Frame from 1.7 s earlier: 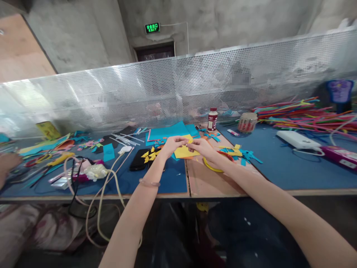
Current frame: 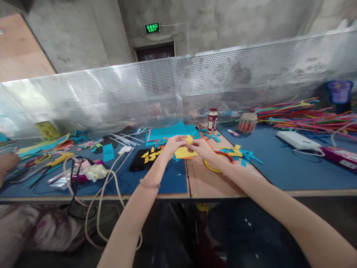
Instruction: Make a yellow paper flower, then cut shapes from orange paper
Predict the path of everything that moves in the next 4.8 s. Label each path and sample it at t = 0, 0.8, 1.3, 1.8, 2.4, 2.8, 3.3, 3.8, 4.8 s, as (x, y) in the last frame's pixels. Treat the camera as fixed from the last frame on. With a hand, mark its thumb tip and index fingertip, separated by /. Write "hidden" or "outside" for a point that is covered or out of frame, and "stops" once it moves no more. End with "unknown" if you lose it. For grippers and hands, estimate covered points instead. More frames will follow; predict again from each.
right hand: (186, 145)/(189, 150) (189, 142)/(190, 146) (191, 140)/(191, 143) stops

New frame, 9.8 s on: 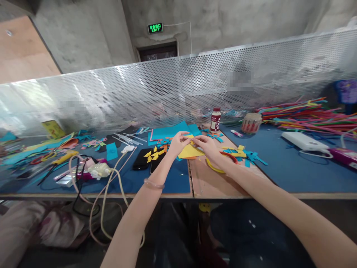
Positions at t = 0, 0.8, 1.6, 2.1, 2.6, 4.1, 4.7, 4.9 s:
left hand: (191, 139)/(190, 134) (194, 144)/(192, 137) (191, 140)/(189, 140) stops

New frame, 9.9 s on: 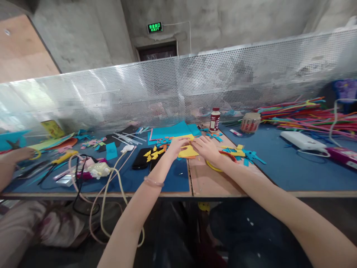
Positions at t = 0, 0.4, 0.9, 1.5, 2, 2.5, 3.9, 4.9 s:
left hand: (191, 140)/(190, 139) (192, 141)/(192, 139) (193, 140)/(193, 137) (194, 141)/(195, 139) (192, 141)/(189, 134) (192, 141)/(187, 133) (192, 138)/(190, 138) (192, 139)/(190, 140)

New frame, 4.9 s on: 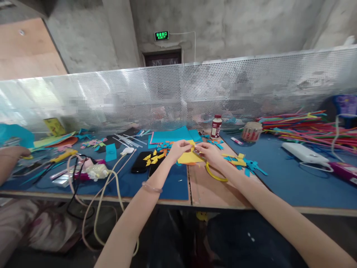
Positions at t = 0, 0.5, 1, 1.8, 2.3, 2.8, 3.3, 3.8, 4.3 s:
small yellow paper piece: (192, 146) (193, 149) (192, 149) (194, 148) (192, 148) (191, 144) (191, 144) (190, 146) (175, 142)
left hand: (194, 146)/(192, 146) (194, 147)/(194, 149) (193, 147)/(193, 149) (195, 149)/(195, 147) (193, 149)/(194, 146) (194, 148)/(191, 139) (194, 148)/(189, 138) (193, 150)/(187, 139) (178, 139)/(176, 132)

